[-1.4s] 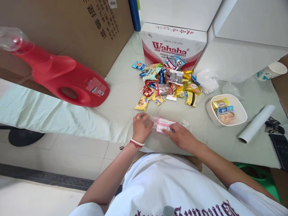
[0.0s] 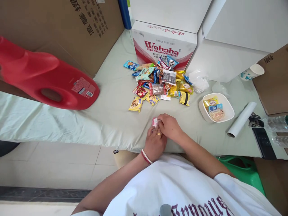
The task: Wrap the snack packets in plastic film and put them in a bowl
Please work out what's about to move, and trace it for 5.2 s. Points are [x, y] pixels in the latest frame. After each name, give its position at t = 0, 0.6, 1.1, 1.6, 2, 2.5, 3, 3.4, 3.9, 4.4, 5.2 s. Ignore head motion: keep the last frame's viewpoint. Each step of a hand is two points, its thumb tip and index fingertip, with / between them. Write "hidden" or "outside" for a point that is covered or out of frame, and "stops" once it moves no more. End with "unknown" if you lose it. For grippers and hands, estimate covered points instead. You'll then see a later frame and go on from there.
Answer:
pink snack packet in clear film: [156, 123] [166, 123] [171, 120] [222, 107] [210, 109] [208, 111] stops
clear plastic film sheet: hidden hidden hidden hidden hidden hidden [197, 83] [197, 84] [173, 124] [160, 128] [163, 126]
left hand: [165, 136]/[167, 132] [157, 130]/[159, 125] [160, 130]/[157, 124] [139, 130]/[136, 129] [140, 135]/[140, 133] [142, 138]/[145, 136] [141, 138]/[145, 136] [149, 133]/[150, 133] [164, 129]/[160, 130] [162, 134]/[160, 135] [141, 126]/[139, 128]
right hand: [161, 121]/[159, 121] [158, 135]/[157, 126] [172, 125]/[170, 118] [228, 98]/[223, 97] [214, 101]/[210, 99] [212, 100]/[209, 95] [194, 74]/[197, 76] [201, 86]/[202, 86] [181, 121]/[181, 119] [163, 128]/[163, 129] [181, 125]/[182, 128]

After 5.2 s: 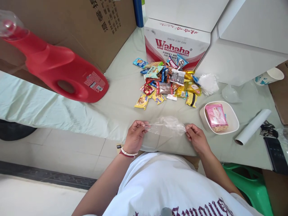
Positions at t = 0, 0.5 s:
clear plastic film sheet: [167, 125] [175, 124]
left hand: [146, 124]/[143, 126] [151, 128]/[154, 119]
right hand: [186, 126]/[187, 130] [200, 115]/[197, 117]

